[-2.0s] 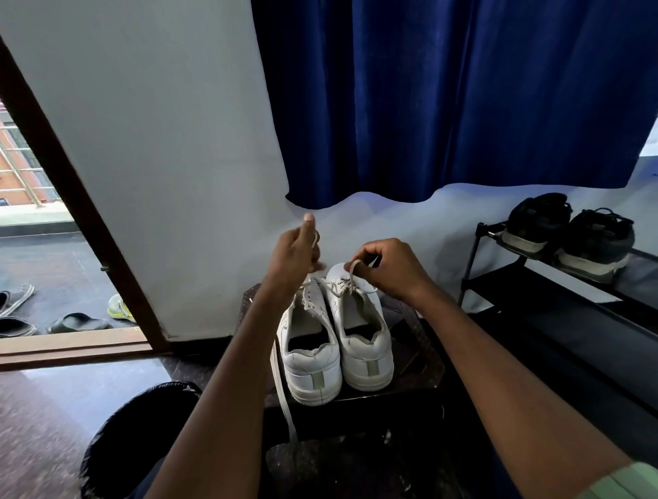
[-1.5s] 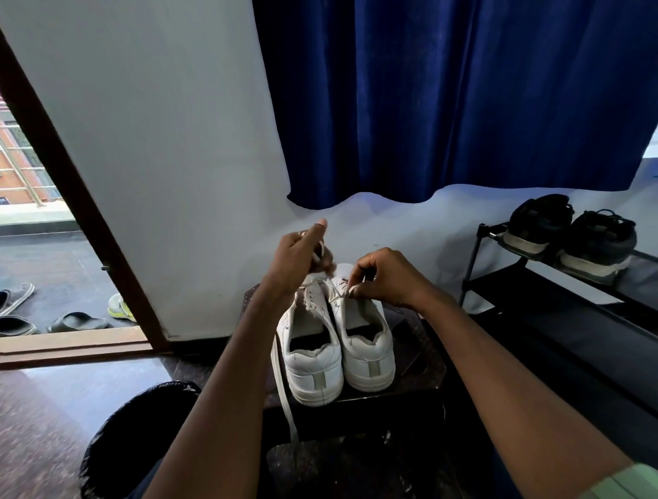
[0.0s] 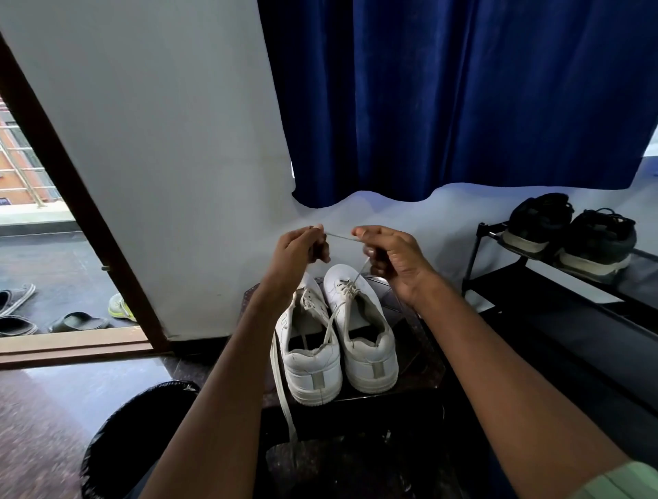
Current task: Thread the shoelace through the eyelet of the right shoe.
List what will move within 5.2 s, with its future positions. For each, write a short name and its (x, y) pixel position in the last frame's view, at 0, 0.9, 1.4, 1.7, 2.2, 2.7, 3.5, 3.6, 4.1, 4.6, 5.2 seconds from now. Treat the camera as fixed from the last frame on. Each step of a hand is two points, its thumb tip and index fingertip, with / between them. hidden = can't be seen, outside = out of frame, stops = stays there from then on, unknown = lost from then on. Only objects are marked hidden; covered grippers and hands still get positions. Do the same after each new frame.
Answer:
left hand: (319, 229)/(325, 249) (330, 232)/(334, 252) (349, 272)/(347, 274) (356, 289)/(357, 282) (363, 291)/(355, 291) (374, 293)/(368, 287) (319, 262)/(330, 254) (324, 263)/(338, 257) (340, 288)/(333, 292) (352, 309)/(344, 289) (336, 293)/(338, 284)
right hand: (356, 241)/(353, 239) (381, 243)/(374, 246) (362, 305)/(372, 301) (374, 299)/(372, 301) (376, 299)/(372, 298) (368, 294)/(369, 298) (374, 254)/(378, 277) (375, 248)/(379, 269) (360, 275)/(380, 291) (363, 266)/(381, 287) (365, 243)/(371, 265)

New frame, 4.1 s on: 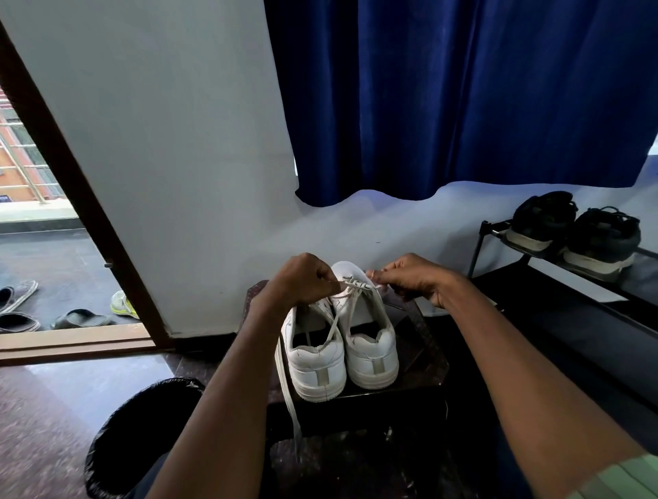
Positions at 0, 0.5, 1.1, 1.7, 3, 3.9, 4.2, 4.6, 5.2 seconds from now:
left hand: (344, 285)/(337, 289) (356, 307)/(348, 287) (341, 291)/(342, 281) (339, 284)/(341, 279) (345, 290)/(347, 285) (345, 294)/(348, 290) (350, 296)/(351, 293) (345, 270)/(344, 264) (351, 282)/(339, 298)
right hand: (364, 273)/(384, 289) (367, 264)/(385, 284) (370, 241)/(376, 263) (364, 285)/(355, 281) (367, 288)/(364, 283) (370, 291)/(365, 285) (363, 289)/(361, 286) (369, 269)/(366, 270) (371, 279)/(369, 285)

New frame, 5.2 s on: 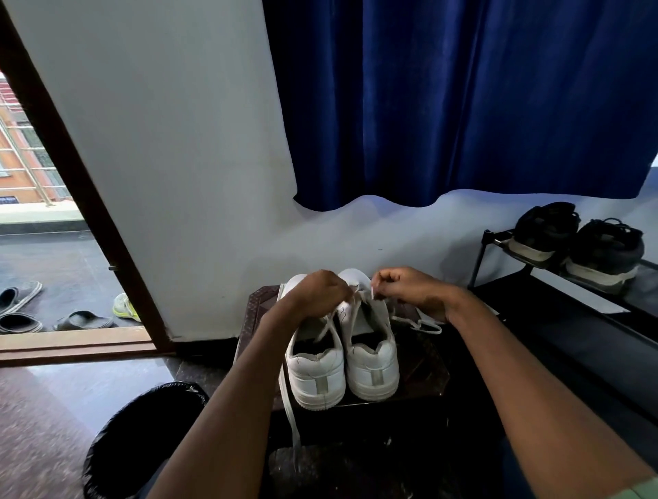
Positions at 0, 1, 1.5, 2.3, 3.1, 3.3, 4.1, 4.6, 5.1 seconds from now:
left hand: (352, 290)/(340, 306) (313, 262)/(300, 254) (360, 273)/(353, 283) (361, 257)/(349, 278) (358, 289)/(361, 290) (378, 294)/(366, 292) (304, 234)/(314, 246) (357, 250)/(362, 273) (359, 247)/(364, 275)
right hand: (372, 287)/(370, 293) (392, 261)/(407, 269) (366, 279)/(361, 283) (362, 262)/(363, 275) (368, 277)/(369, 271) (360, 263)/(365, 266) (407, 241)/(399, 240) (363, 246)/(358, 272) (366, 252)/(359, 251)

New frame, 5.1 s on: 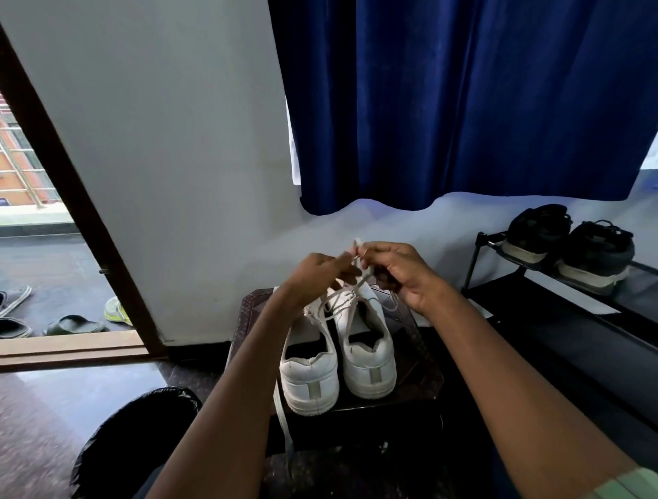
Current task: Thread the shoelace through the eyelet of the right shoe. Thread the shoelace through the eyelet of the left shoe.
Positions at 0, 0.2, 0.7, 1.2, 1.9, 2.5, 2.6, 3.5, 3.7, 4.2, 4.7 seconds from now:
white shoelace: (352, 287) (340, 286) (339, 283) (356, 289) (350, 288) (357, 291) (358, 291) (359, 292) (358, 294) (361, 270) (378, 167)
left hand: (352, 250)/(357, 278) (346, 250)/(355, 264) (320, 232)/(333, 245) (360, 259)/(359, 280) (339, 239)/(359, 247) (361, 254)/(372, 271) (361, 255)/(372, 274) (356, 261)/(369, 279) (357, 260)/(366, 281) (356, 231)/(370, 245) (388, 13)/(395, 58)
right hand: (360, 255)/(353, 254) (348, 289)/(341, 289) (353, 271)/(351, 276) (360, 245)/(355, 244) (345, 255)/(342, 263) (359, 249)/(357, 250) (359, 248)/(356, 250) (356, 250)/(352, 256) (352, 253)/(350, 257) (349, 206)/(345, 208) outside

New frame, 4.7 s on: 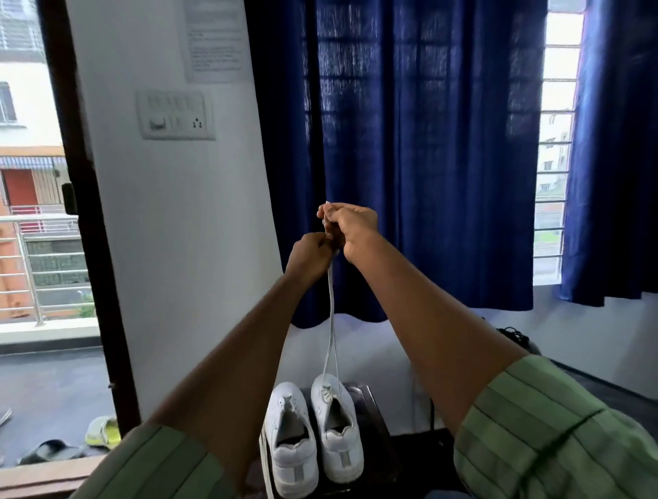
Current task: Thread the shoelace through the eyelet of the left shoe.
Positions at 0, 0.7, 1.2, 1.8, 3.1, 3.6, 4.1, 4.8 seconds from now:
white sneaker: (336, 428) (342, 427) (339, 408) (340, 403) (344, 427) (344, 424) (338, 426) (326, 422)
white shoelace: (332, 309) (336, 275) (332, 286) (330, 286) (331, 397) (335, 397) (332, 389) (310, 387)
white shoelace: (265, 458) (265, 458) (265, 458) (265, 458) (265, 458) (265, 458) (265, 458) (266, 433)
left hand: (332, 241)/(337, 259) (339, 223)/(342, 237) (323, 233)/(332, 247) (318, 310)/(320, 316) (333, 415)/(343, 398) (337, 403)/(349, 397) (335, 406)/(341, 400) (261, 409)/(255, 411)
right hand: (325, 213)/(321, 216) (326, 162)/(324, 160) (360, 250)/(355, 249) (332, 270)/(330, 268) (355, 406)/(342, 405) (349, 394)/(342, 389) (342, 409)/(340, 409) (301, 414)/(310, 414)

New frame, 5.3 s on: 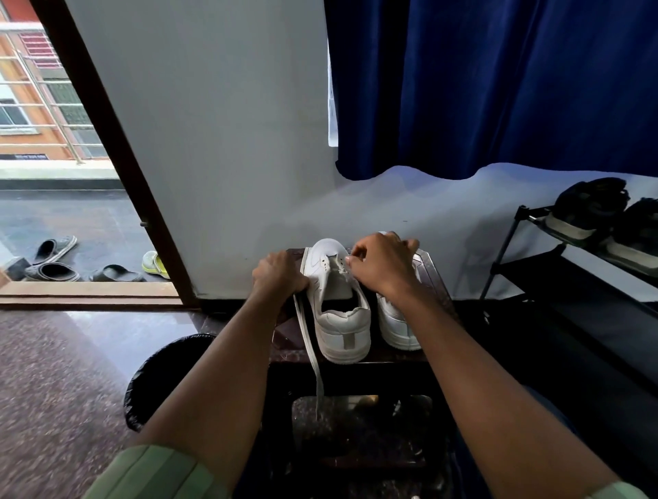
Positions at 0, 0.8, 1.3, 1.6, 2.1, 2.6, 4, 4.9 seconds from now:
white shoelace: (301, 314) (358, 233) (375, 221) (386, 212) (375, 216) (351, 228) (342, 254) (352, 252)
left hand: (301, 281)/(288, 271) (343, 236)/(344, 250) (367, 211)/(360, 234) (370, 210)/(371, 218) (359, 220)/(365, 225) (333, 236)/(347, 237) (335, 258)/(338, 255) (331, 259)/(327, 259)
right hand: (349, 254)/(354, 258) (418, 187)/(408, 189) (367, 222)/(370, 205) (377, 211)/(379, 210) (365, 231)/(364, 195) (349, 263)/(342, 260) (361, 254)/(355, 255) (347, 258)/(345, 254)

